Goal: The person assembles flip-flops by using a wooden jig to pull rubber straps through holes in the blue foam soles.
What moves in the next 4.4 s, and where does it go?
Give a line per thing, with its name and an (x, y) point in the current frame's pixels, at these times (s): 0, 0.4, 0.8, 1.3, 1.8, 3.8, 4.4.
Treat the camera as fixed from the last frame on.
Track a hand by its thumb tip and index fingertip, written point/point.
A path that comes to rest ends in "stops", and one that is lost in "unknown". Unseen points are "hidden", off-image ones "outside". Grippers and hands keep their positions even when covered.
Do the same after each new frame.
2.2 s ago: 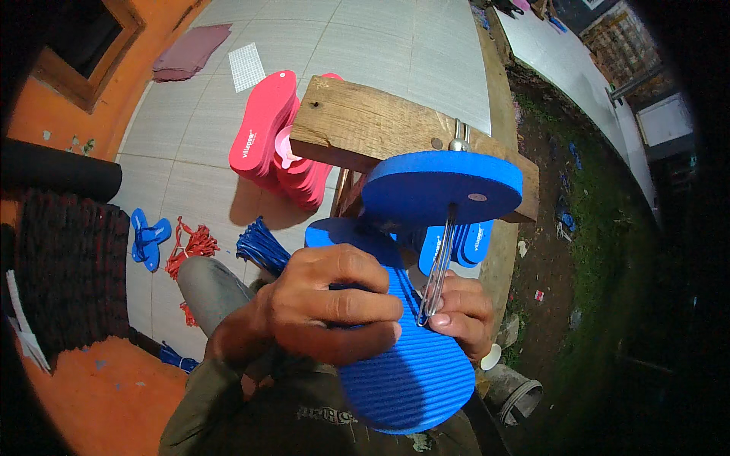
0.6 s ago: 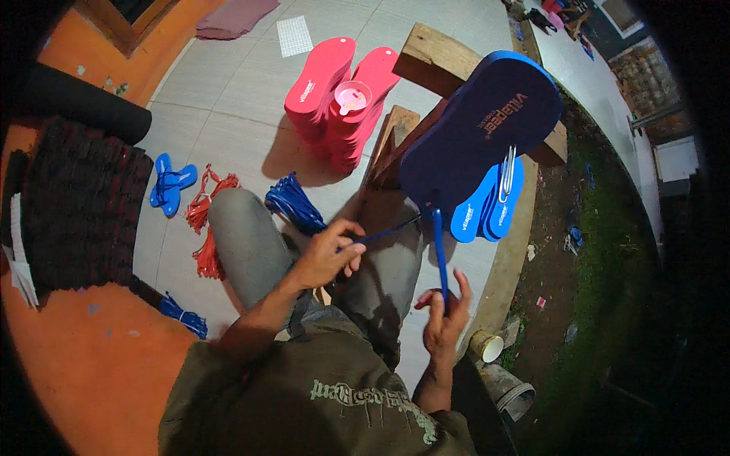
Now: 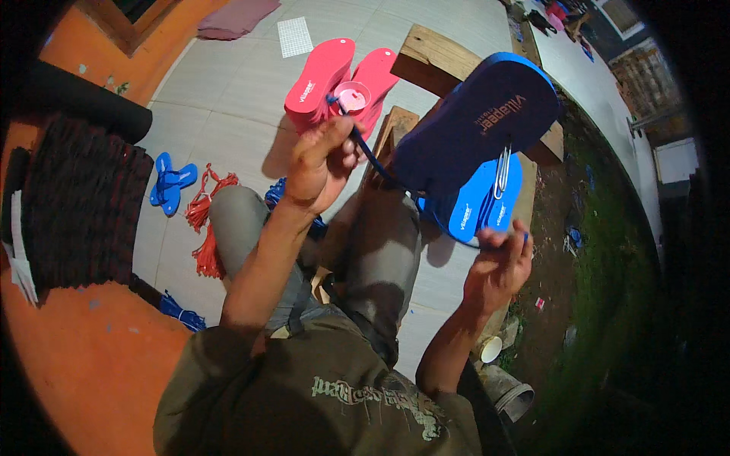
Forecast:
blue foam flip-flop sole: (473, 131) (486, 121) (498, 123) (504, 126) (500, 124) (495, 259) (498, 146)
blue rubber strap: (416, 196) (432, 211) (464, 214) (460, 207) (493, 198) (423, 222) (407, 143)
left hand: (333, 123)/(353, 122) (454, 90)/(447, 86) (508, 109)/(485, 80) (531, 129)/(512, 97) (525, 129)/(506, 102) (495, 186)/(487, 175) (425, 151)/(421, 142)
right hand: (517, 243)/(510, 223) (483, 175)/(480, 160) (519, 206)/(488, 199) (502, 240)/(473, 222) (500, 212)/(466, 208) (515, 197)/(532, 182) (518, 144)/(542, 128)

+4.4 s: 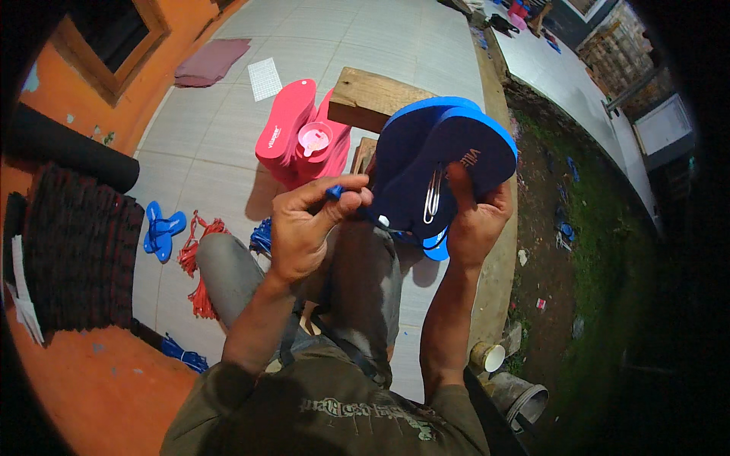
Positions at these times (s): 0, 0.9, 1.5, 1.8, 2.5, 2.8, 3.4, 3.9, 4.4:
blue foam flip-flop sole: (447, 169) (460, 163) (465, 194) (427, 249) (367, 277) (343, 250) (267, 241) (334, 287) (316, 291)
blue rubber strap: (340, 194) (427, 226) (428, 265) (397, 268) (348, 270) (334, 271) (263, 246) (333, 289) hidden
blue rubber strap: hidden hidden hidden hidden hidden hidden (327, 275) (362, 264) (341, 257)
left hand: (360, 195)/(357, 187) (422, 219)/(395, 231) (448, 166)/(448, 145) (398, 204)/(391, 172) (359, 266)/(353, 245) (290, 274)/(297, 260) (243, 232)/(232, 218) (325, 269)/(324, 259) (344, 217)/(351, 217)
right hand: (449, 169)/(472, 149) (448, 171)/(467, 141) (450, 191)/(463, 164) (424, 231)/(436, 212) (386, 272)/(384, 265) (385, 250)/(391, 231) (322, 275)/(326, 271) (352, 308)/(350, 295) (341, 302)/(344, 283)

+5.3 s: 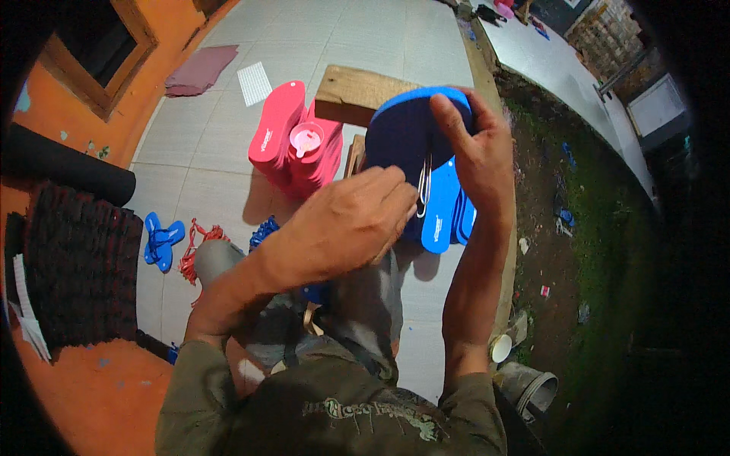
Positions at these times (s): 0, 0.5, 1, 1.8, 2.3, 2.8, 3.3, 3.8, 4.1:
blue foam flip-flop sole: (411, 137) (413, 184) (428, 229) (378, 247) (347, 250) (390, 251) (429, 182) (407, 145) (407, 145)
blue rubber strap: (354, 232) (372, 207) (378, 250) (383, 288) (316, 303) (317, 292) (320, 276) (360, 212) (373, 237)
left hand: (405, 211)/(406, 202) (413, 151)/(400, 111) (426, 248)/(419, 205) (373, 305)/(376, 306) (345, 262)/(336, 235) (382, 270)/(400, 248) (436, 196)/(398, 143) (355, 212)/(351, 209) (361, 249)/(355, 238)
right hand: (436, 95)/(437, 103) (450, 160)/(445, 151) (445, 238)/(439, 213) (410, 271)/(425, 250) (373, 279)/(388, 241) (416, 269)/(429, 236) (442, 186)/(457, 181) (359, 227)/(366, 218) (358, 252)/(364, 245)

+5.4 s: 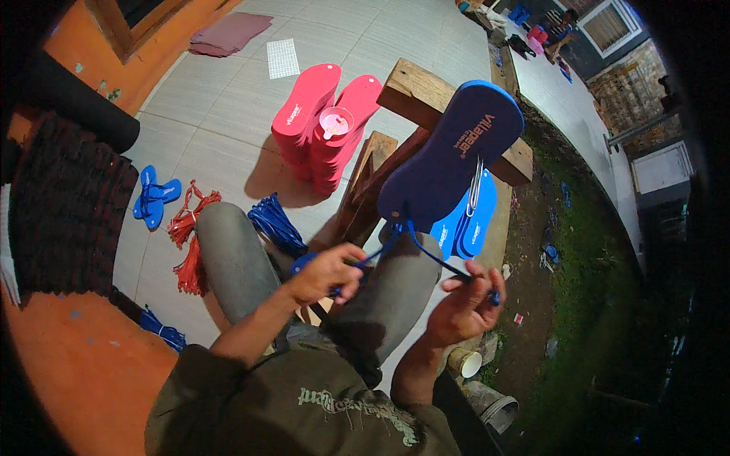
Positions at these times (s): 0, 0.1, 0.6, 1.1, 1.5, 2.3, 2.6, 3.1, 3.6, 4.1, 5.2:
blue foam flip-flop sole: (452, 157) (452, 157) (452, 157) (443, 146) (449, 143) (450, 169) (365, 386) (421, 283) (429, 286) (461, 194) (460, 189)
blue rubber strap: (404, 230) (398, 229) (390, 213) (410, 226) (456, 214) (441, 246) (421, 274) (393, 311) (402, 244) (407, 182) (430, 244)
left hand: (358, 273)/(365, 263) (316, 257)/(334, 239) (339, 137)/(353, 159) (500, 103)/(465, 98) (505, 120)/(473, 106) (494, 134)/(478, 138) (418, 275)/(421, 242) (396, 288)/(400, 265) (415, 282)/(421, 253) (425, 184)/(410, 179) (429, 227)/(398, 237)
right hand: (481, 282)/(496, 265) (488, 288)/(503, 268) (481, 225)/(483, 214) (476, 243)/(447, 225) (470, 228)/(433, 225) (506, 161)/(491, 149) (429, 278)/(448, 246) (416, 291)/(426, 273) (440, 283)/(455, 281) (472, 189)/(491, 183) (461, 192)/(478, 170)

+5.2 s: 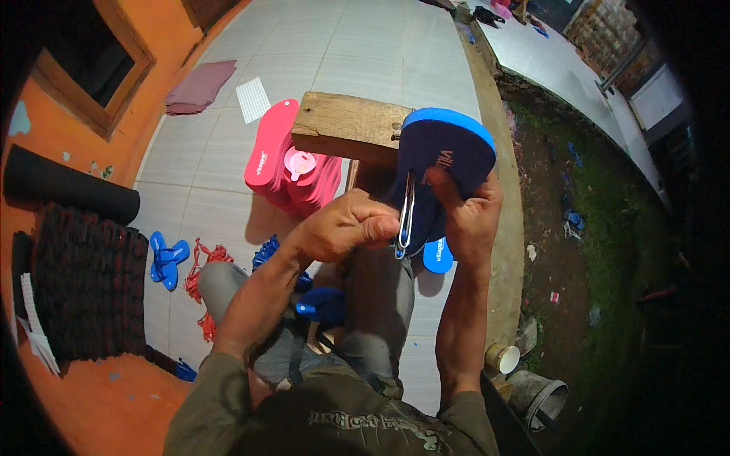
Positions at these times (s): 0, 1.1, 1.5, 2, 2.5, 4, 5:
blue foam flip-flop sole: (322, 306) (322, 306) (322, 306) hidden hidden (364, 364) (159, 271)
blue foam flip-flop sole: (439, 171) (386, 398) (364, 390) (382, 328) (349, 328) (334, 325) (157, 274)
blue rubber strap: hidden (305, 335) (305, 335) hidden hidden (377, 372) hidden
blue rubber strap: (405, 245) hidden hidden (360, 341) (329, 327) (338, 322) (156, 272)
left hand: (394, 226)/(371, 244) (370, 347)/(378, 331) (353, 380)/(356, 363) (313, 330)/(315, 306) (274, 309)/(289, 304) (322, 273)/(320, 272) (153, 296)/(163, 286)
right hand: (427, 175)/(444, 144) (404, 369)/(400, 337) (376, 393)/(372, 383) (437, 329)/(432, 307) (392, 351)/(397, 318) (403, 346)/(418, 327) (394, 312)/(398, 301)

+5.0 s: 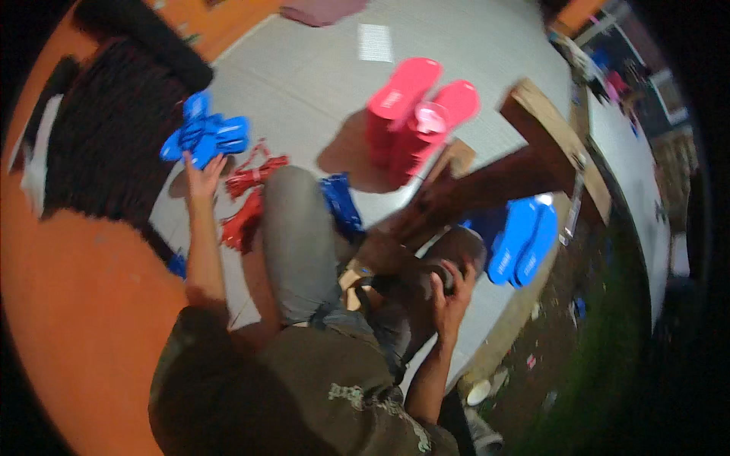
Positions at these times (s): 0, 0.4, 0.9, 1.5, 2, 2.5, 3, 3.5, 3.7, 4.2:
blue foam flip-flop sole: (205, 137) (208, 169) stops
blue foam flip-flop sole: (203, 139) (201, 171) stops
blue foam flip-flop sole: (511, 239) (518, 227) (473, 275) (544, 245) (547, 237) (557, 183) (557, 178) (549, 180) stops
blue foam flip-flop sole: (537, 243) (537, 243) (537, 243) (537, 243) (537, 243) (537, 243) (537, 243) (537, 251) (468, 279) (526, 267)
left hand: (187, 159)/(200, 155) (334, 189)/(336, 182) (462, 273)/(462, 252) (514, 260)/(530, 240) (566, 241)/(551, 205) (553, 174)/(544, 124) (552, 174)/(568, 140) (458, 243)/(456, 227) (482, 269)/(477, 257) (500, 270)/(519, 261)
right hand: (445, 272)/(453, 263) (499, 241)/(523, 244) (482, 288)/(495, 268) (538, 268)/(555, 263) (566, 240)/(572, 223) (573, 216)/(554, 223) (544, 237)/(512, 247) (520, 264)/(539, 269) (443, 308)/(485, 295) (535, 289)/(539, 283)

